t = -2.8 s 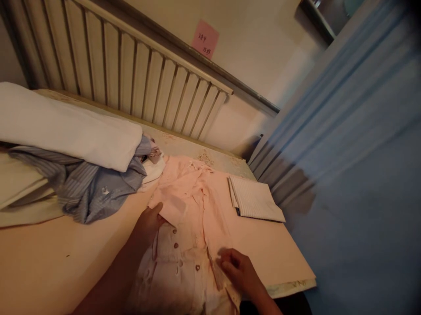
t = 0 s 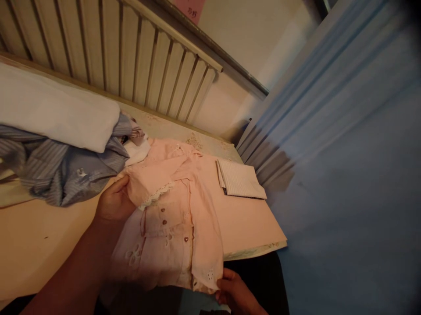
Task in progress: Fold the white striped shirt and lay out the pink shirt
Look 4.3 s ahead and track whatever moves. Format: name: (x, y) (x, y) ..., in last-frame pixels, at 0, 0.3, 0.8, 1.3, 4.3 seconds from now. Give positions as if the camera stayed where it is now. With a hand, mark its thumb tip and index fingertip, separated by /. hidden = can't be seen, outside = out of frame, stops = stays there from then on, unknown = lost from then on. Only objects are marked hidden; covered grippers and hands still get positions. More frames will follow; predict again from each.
pink button-up shirt: (172, 212) (172, 212) (171, 211) (172, 212) (174, 188)
left hand: (131, 174)/(140, 166) (132, 174)/(140, 165) (134, 175)/(142, 166) (134, 176)/(142, 166) (134, 180)/(144, 176)
right hand: (214, 284)/(210, 277) (218, 289)/(217, 295) (216, 288)/(216, 286) (210, 289)/(206, 273) (202, 148)/(200, 147)

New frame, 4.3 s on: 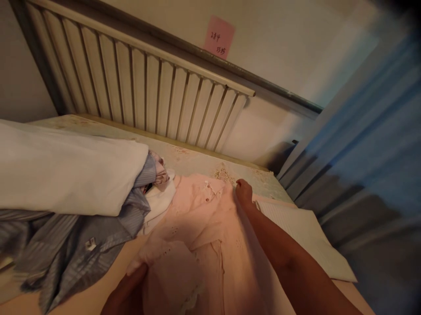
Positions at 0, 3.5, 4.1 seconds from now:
pink button-up shirt: (204, 258) (205, 278) (204, 287)
left hand: (150, 262)/(165, 246) (168, 283)/(175, 263) (168, 284)/(173, 263)
right hand: (238, 185)/(235, 183) (218, 206)/(219, 200) (189, 253)/(187, 233)

